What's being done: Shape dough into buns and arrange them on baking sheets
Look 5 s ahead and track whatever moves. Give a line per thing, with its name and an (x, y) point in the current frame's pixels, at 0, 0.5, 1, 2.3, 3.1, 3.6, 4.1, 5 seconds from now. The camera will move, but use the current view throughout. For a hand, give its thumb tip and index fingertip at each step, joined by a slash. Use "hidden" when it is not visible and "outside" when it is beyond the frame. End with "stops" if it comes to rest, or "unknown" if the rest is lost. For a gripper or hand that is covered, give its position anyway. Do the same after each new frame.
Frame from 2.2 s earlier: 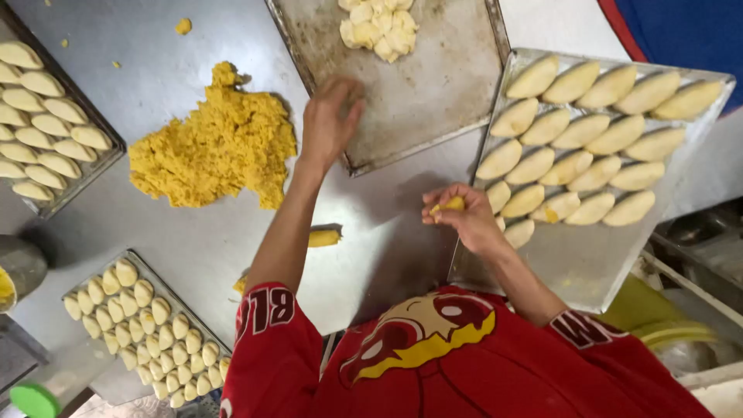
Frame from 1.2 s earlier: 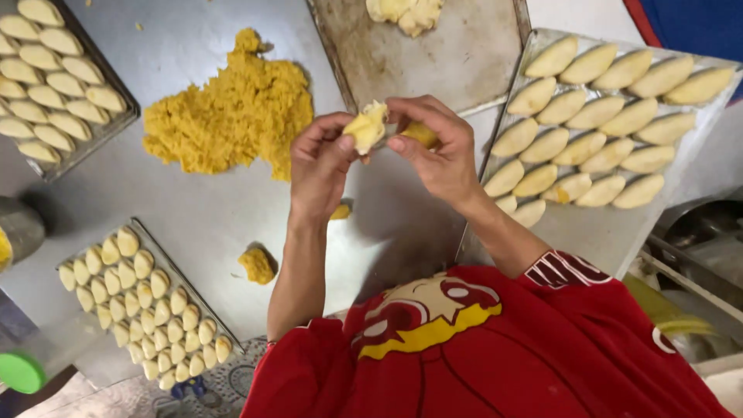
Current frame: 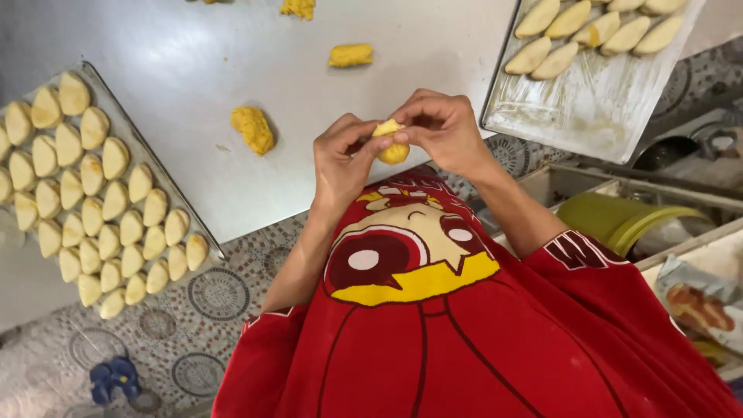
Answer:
pale dough bun: (387, 129) (449, 118) (438, 104) hidden hidden (494, 112) (590, 60) (589, 56)
small yellow filling piece: (394, 151) (456, 128) (441, 107) hidden hidden hidden hidden hidden
short yellow filling log: (351, 55) (351, 55) (351, 55) (351, 55) (351, 55) (357, 52) (381, 108) (511, 13)
left hand: (393, 138)/(386, 123) (443, 119)/(440, 102) (448, 92)/(466, 72) (372, 164)/(312, 117) (452, 188)/(430, 159) (358, 59)/(355, 43) (396, 122)/(375, 90) (380, 37)/(376, 8)
right hand: (388, 140)/(390, 123) (451, 148)/(446, 107) (437, 135)/(455, 89) (366, 115)/(366, 69) (376, 123)/(377, 79) (492, 122)/(502, 104) (579, 63)/(626, 29) (503, 10)/(502, 4)

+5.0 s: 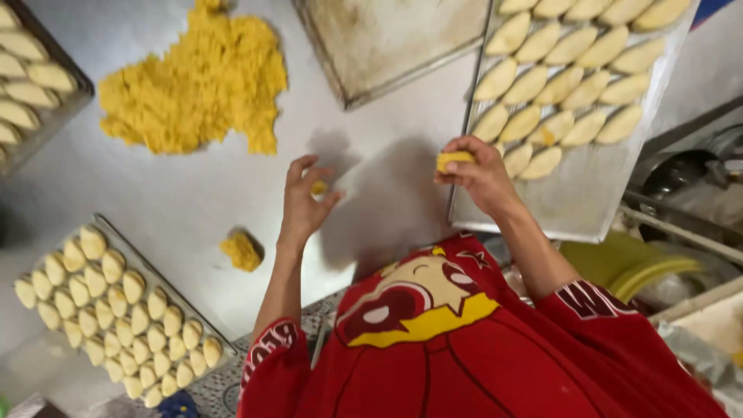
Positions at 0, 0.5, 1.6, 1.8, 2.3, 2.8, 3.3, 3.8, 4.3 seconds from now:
pale dough bun: hidden hidden (335, 251) (324, 282) (354, 293) (367, 329) (382, 339) (389, 229) (360, 258)
short yellow filling log: (455, 160) (512, 132) (365, 254) (333, 302) (354, 302) (365, 333) hidden hidden hidden
left hand: (338, 194)/(329, 175) outside (329, 254)/(333, 251) (332, 296)/(330, 276) (342, 306)/(337, 295) (366, 412)/(317, 326) (373, 358)/(382, 328) (412, 248)/(381, 198) (335, 307)/(266, 286)
right hand: (444, 165)/(446, 150) (500, 126)/(500, 132) (354, 271)/(354, 242) (319, 321)/(323, 296) (353, 316)/(348, 285) (377, 335)/(377, 322) (389, 338)/(400, 323) (362, 270)/(364, 241) (314, 259)/(322, 214)

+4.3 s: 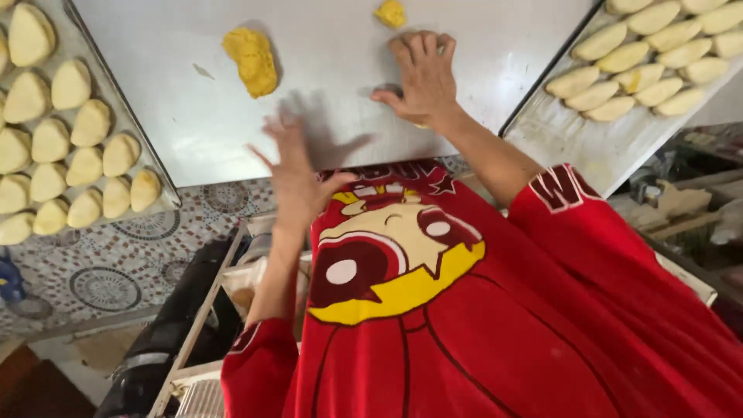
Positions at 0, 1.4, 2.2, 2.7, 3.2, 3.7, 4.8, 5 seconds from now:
pale dough bun: (420, 123) (594, 145) (633, 121) stops
yellow filling lump: (251, 60) (257, 8) (419, 56) (435, 9) (397, 95) (396, 93) outside outside
small yellow filling piece: hidden hidden hidden hidden hidden hidden (663, 20) (678, 10)
left hand: (360, 174)/(290, 111) outside/(265, 6) (445, 46)/(439, 25) outside (421, 137)/(435, 96) (406, 132)/(434, 92) outside outside
right hand: (374, 97)/(394, 49) (584, 148)/(605, 135) (667, 171)/(685, 172) (605, 213)/(619, 204) (516, 166)/(526, 155) (455, 180)/(473, 166) (655, 9)/(664, 14) (653, 15)/(680, 12)

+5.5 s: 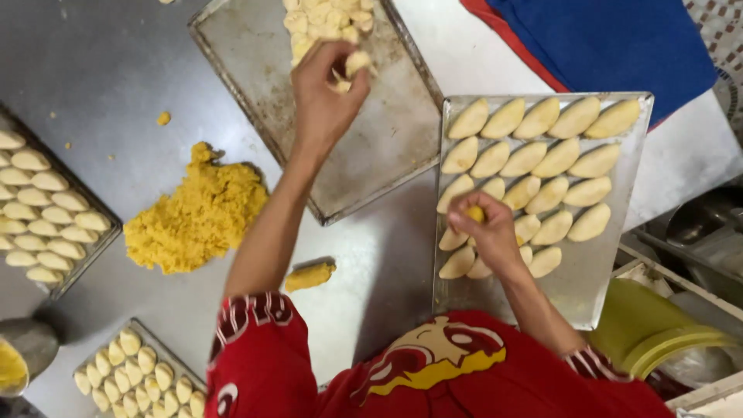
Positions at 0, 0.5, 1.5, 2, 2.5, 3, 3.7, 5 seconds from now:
pale dough bun: (356, 65) (338, 299) outside outside outside (368, 341) hidden (435, 349)
yellow filling lump: (309, 276) (309, 276) (309, 276) (309, 276) (309, 276) (309, 276) (309, 276) (327, 256)
small yellow filling piece: (474, 215) (367, 291) outside outside hidden hidden hidden hidden
left hand: (360, 65)/(361, 56) (336, 287)/(337, 290) outside outside outside (383, 344)/(353, 319) (308, 386)/(301, 380) (329, 279)/(325, 266)
right hand: (450, 214)/(457, 216) (351, 306)/(354, 276) outside outside outside (389, 347)/(382, 335) (319, 358)/(325, 318) (434, 352)/(441, 341)

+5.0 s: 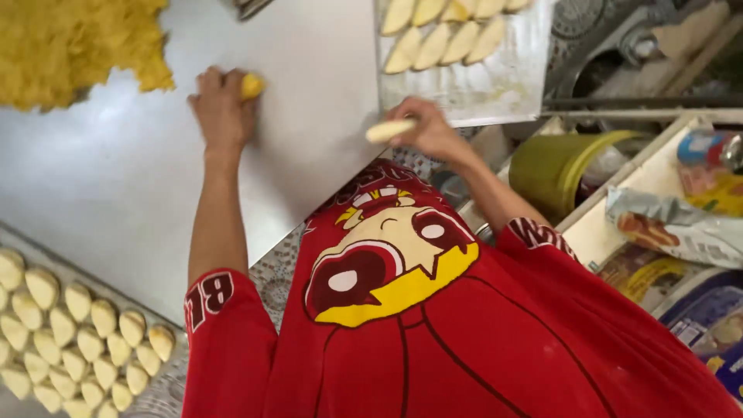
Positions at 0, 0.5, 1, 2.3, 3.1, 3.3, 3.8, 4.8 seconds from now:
pale dough bun: (390, 130) (511, 29) (519, 15) stops
pale dough bun: hidden hidden hidden outside (248, 167) (213, 193) (280, 144) (287, 153)
yellow filling lump: (247, 86) (262, 185) (265, 159) (238, 113) stops
small yellow filling piece: hidden hidden hidden outside (269, 154) (227, 200) (287, 159) (284, 160)
left hand: (253, 100)/(244, 77) (275, 169)/(254, 170) (269, 170)/(249, 155) outside (236, 166)/(244, 163) (234, 201)/(220, 178) (267, 156)/(261, 138) (251, 120)/(280, 126)
right hand: (390, 143)/(395, 124) (502, 39)/(520, 12) (253, 168)/(241, 143) outside (269, 169)/(258, 134) (223, 236)/(211, 194) (283, 165)/(272, 133) (289, 174)/(272, 134)

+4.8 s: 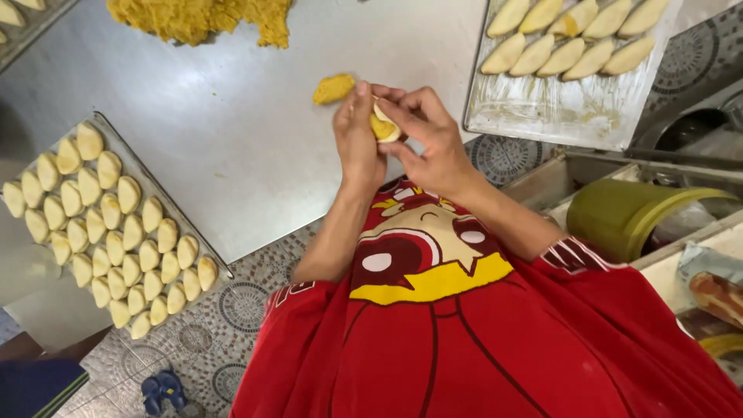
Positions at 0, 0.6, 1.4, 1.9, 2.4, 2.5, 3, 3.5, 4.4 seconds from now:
pale dough bun: (384, 122) (419, 107) (415, 114) (413, 127) (489, 97) (484, 95) (496, 83) stops
yellow filling lump: (333, 88) (333, 88) (333, 88) (333, 88) (328, 100) (329, 116) (392, 101) (378, 80) (353, 45)
small yellow filling piece: hidden hidden hidden hidden hidden hidden hidden (574, 1) (402, 38)
left hand: (365, 83)/(386, 96) (433, 102)/(437, 81) (442, 189)/(419, 122) (351, 144)/(338, 119) (337, 110)/(325, 93) (342, 128)/(330, 108) (394, 111)/(387, 83) outside (387, 56)/(377, 52)
right hand: (379, 142)/(381, 99) (419, 80)/(423, 71) (439, 121)/(414, 113) (403, 117)/(399, 86) (488, 101)/(503, 78) (485, 98)/(501, 79) (374, 107)/(379, 80) outside (388, 35)/(379, 26)

